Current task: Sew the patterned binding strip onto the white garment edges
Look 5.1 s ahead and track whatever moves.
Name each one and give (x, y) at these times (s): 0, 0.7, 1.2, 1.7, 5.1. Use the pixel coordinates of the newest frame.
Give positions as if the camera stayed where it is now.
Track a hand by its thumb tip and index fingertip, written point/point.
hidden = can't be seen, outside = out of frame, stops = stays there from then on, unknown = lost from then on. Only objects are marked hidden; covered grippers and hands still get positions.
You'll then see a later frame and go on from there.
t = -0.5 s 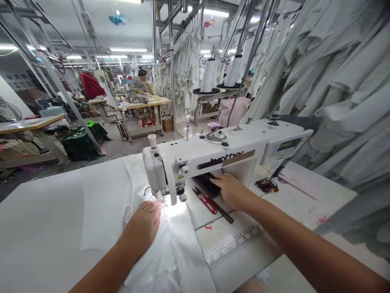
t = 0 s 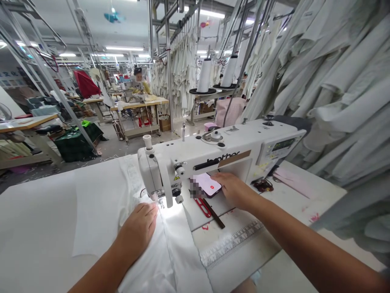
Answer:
left hand: (154, 215)/(160, 209) (154, 215)/(161, 209) (154, 215)/(159, 217) (154, 215)/(160, 216) outside
right hand: (224, 186)/(210, 178) (226, 188)/(210, 180) (204, 182)/(203, 178) unknown

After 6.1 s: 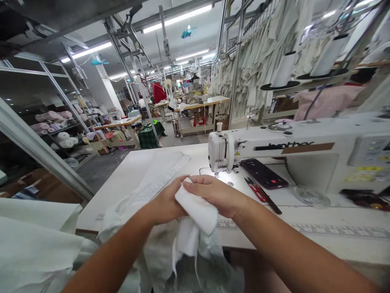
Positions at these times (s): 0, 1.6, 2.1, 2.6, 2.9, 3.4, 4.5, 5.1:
white garment with patterned binding: (180, 232) hidden hidden (169, 185) (183, 209) (170, 198) (168, 197) (170, 189)

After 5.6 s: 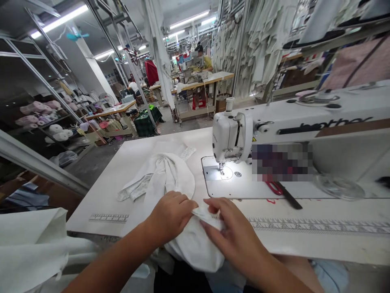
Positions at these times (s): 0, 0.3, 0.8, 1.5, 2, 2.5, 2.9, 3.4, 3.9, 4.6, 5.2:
white garment with patterned binding: (171, 187) (169, 185) (167, 199) (150, 193) (153, 187) (166, 171) (170, 173) (172, 172) stops
left hand: (193, 209)/(195, 212) (193, 205)/(202, 207) (193, 223)/(195, 215) (140, 190)/(149, 178) (210, 178)/(211, 169) (214, 169)/(219, 172) (218, 184)/(224, 188) (219, 182)/(225, 186) (220, 182)/(226, 184) (225, 179)/(224, 183) (225, 175)/(224, 179)
right hand: (210, 219)/(205, 202) (213, 217)/(211, 208) (205, 214)/(194, 206) (206, 201)/(197, 203) (225, 208)/(216, 191) (229, 193)/(221, 186) (232, 189)/(223, 185) (231, 191)/(224, 176) (234, 190)/(225, 176) (237, 181)/(227, 179) (230, 175)/(228, 180)

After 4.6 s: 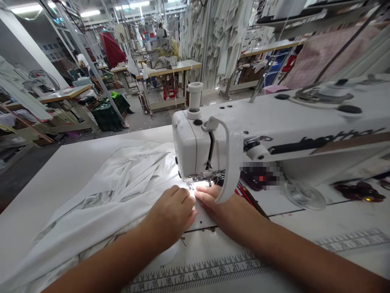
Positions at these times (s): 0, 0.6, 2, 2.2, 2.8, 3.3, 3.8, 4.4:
white garment with patterned binding: (116, 203) (113, 201) (119, 189) (122, 186) (121, 189) (116, 191) (122, 192) (123, 194)
left hand: (192, 204)/(190, 210) (192, 198)/(191, 201) (185, 197)/(193, 192) (183, 195)/(192, 191) (183, 192)/(190, 193) (172, 195)/(183, 192) (173, 220)/(174, 229) (181, 206)/(186, 207)
right hand: (207, 203)/(195, 200) (199, 195)/(196, 200) (210, 199)/(195, 200) (201, 198)/(197, 199) unknown

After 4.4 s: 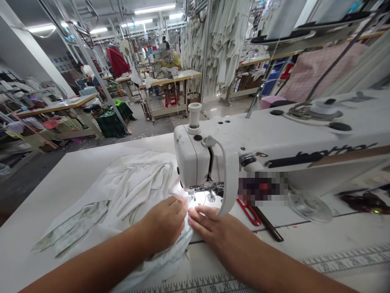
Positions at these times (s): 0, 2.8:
white garment with patterned binding: (125, 203) outside
left hand: (183, 217)/(188, 218) outside
right hand: (202, 240)/(185, 223) outside

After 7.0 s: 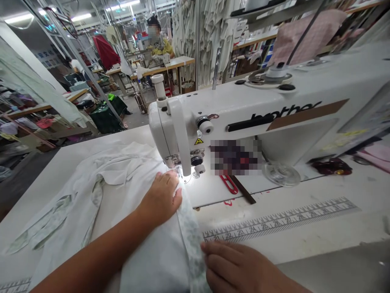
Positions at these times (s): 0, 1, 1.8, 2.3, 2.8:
white garment with patterned binding: (125, 208) (120, 213) (128, 195) (126, 193) (120, 222)
left hand: (177, 189)/(181, 185) (185, 215)/(187, 202) (171, 179)/(174, 181) (169, 175)/(172, 177) (188, 272)/(196, 259)
right hand: (208, 275)/(203, 279) (205, 274)/(198, 262) (196, 215)/(186, 213) (189, 199)/(183, 201) outside

